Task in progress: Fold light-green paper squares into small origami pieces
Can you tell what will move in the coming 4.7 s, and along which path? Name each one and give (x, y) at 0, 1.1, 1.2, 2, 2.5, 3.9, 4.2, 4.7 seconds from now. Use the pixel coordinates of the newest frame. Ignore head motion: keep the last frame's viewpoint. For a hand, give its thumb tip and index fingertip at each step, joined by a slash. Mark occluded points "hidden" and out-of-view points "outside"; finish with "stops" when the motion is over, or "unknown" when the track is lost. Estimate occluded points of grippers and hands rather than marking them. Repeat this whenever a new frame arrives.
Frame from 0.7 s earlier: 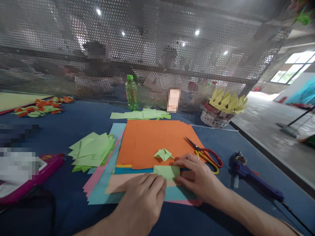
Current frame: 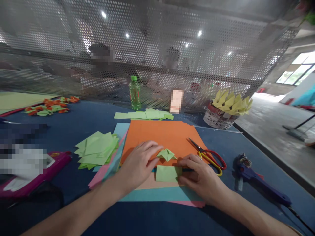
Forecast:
light-green paper square: (168, 174) (173, 172) (173, 172) (168, 178) (167, 178) (169, 178) (170, 178) (172, 185)
left hand: (158, 156)/(165, 151) (163, 174)/(165, 179) (162, 174)/(162, 182) (153, 184)/(162, 189) (153, 181)/(155, 187) (166, 204)/(169, 201) (169, 203)/(174, 199) (172, 202)/(175, 196)
right hand: (182, 177)/(176, 167) (183, 178)/(184, 180) (183, 180)/(183, 182) (179, 187)/(179, 187) (182, 187)/(182, 188) (189, 177)/(177, 172) (189, 176)/(174, 173) (182, 192)/(181, 197)

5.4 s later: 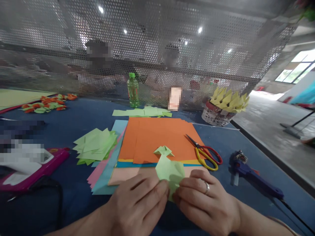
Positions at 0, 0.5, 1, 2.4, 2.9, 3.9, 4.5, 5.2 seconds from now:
light-green paper square: (170, 174) (164, 164) (163, 167) (167, 167) (170, 171) (168, 170) (169, 169) (173, 170)
left hand: (161, 199)/(170, 194) (150, 182)/(166, 179) (152, 186)/(166, 187) (158, 191)/(169, 183) (166, 194)/(173, 187) (167, 191)/(175, 182) (171, 199)/(174, 185) (174, 192)/(178, 183)
right hand: (180, 199)/(178, 206) (172, 177)/(171, 179) (170, 174)/(174, 177) (181, 169)/(177, 174) (179, 176)/(179, 176) (173, 175)/(176, 174) (175, 173)/(177, 172) (184, 169)/(176, 159)

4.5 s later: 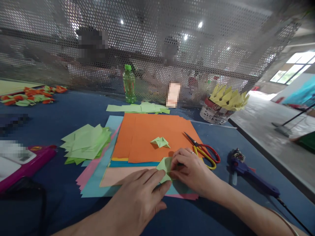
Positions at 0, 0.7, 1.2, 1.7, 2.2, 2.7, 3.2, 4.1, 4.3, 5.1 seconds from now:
light-green paper square: (166, 168) (171, 170) (172, 173) (171, 183) (170, 184) (167, 181) (166, 180) (167, 181) (167, 179) (163, 175)
left hand: (167, 200)/(172, 185) (172, 194)/(176, 183) (171, 194)/(174, 184) (164, 195)/(172, 192) (158, 199)/(170, 198) (157, 206)/(171, 200) (161, 209)/(172, 198) (163, 194)/(169, 190) (159, 188)/(167, 191) (154, 178)/(163, 176)
right hand: (172, 172)/(174, 171) (182, 168)/(174, 158) (186, 169)/(176, 173) (177, 194)/(175, 193) (178, 204)/(173, 200) (175, 186)/(177, 187) (174, 186)/(178, 187) (177, 197)/(163, 179) (175, 191)/(167, 184) (170, 179)/(170, 183)

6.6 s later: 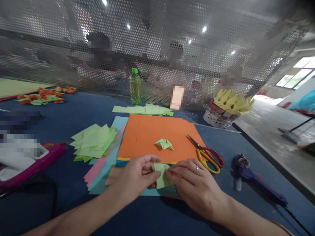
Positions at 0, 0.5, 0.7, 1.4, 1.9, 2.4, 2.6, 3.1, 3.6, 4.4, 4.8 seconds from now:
light-green paper square: (163, 175) (166, 175) (165, 175) (170, 173) (169, 183) (167, 180) (166, 178) stops
left hand: (166, 172)/(163, 163) (164, 170)/(164, 166) (162, 172)/(164, 166) (159, 170)/(163, 175) (156, 181)/(155, 193) (154, 184)/(153, 191) (155, 180)/(150, 188) (157, 177)/(150, 187) (155, 177)/(151, 186) (153, 180)/(152, 183) (153, 179)/(155, 176)
right hand: (175, 184)/(165, 176) (179, 182)/(170, 174) (179, 183)/(170, 177) (182, 171)/(176, 172) (178, 189)/(178, 186) (179, 186)/(180, 190) (176, 179)/(177, 184) (175, 175)/(178, 181) (174, 177)/(178, 180) (175, 178)/(174, 176) (175, 181)/(173, 178)

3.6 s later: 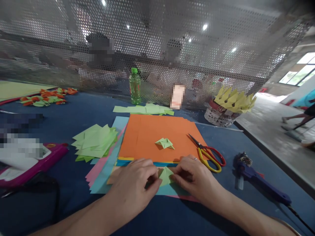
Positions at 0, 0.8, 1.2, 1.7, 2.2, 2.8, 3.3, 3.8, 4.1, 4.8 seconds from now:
light-green paper square: (166, 176) (165, 177) (165, 177) (166, 171) (166, 166) (166, 172) (166, 169) (166, 168) (167, 166) (167, 169)
left hand: (156, 177)/(151, 185) (154, 179)/(152, 182) (154, 178)/(156, 175) (155, 168)/(160, 174) (161, 165)/(164, 162) (156, 171)/(164, 170) (160, 167)/(164, 163) (160, 169)/(163, 163) (161, 172)/(165, 164) (162, 174)/(165, 168)
right hand: (175, 176)/(178, 179) (176, 177)/(175, 175) (176, 180)/(174, 177) (176, 168)/(175, 174) (173, 173)/(169, 165) (179, 167)/(176, 173) (176, 170)/(172, 163) (176, 169)/(172, 162) (177, 167)/(174, 159) (177, 167)/(175, 166)

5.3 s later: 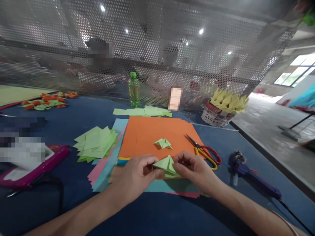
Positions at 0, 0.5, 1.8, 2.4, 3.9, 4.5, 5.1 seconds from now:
light-green paper square: (166, 166) (167, 166) (166, 173) (166, 170) stops
left hand: (163, 169)/(157, 175) (163, 171)/(164, 169) (158, 181)/(163, 181) (158, 166)/(153, 173) (166, 165)/(162, 167) (164, 167)/(161, 166) (162, 167)/(161, 166)
right hand: (173, 165)/(174, 165) (173, 166)/(170, 160) (178, 175)/(175, 179) (173, 167)/(172, 167) (172, 166)/(173, 167) (172, 167)/(171, 166) (172, 167)/(170, 165)

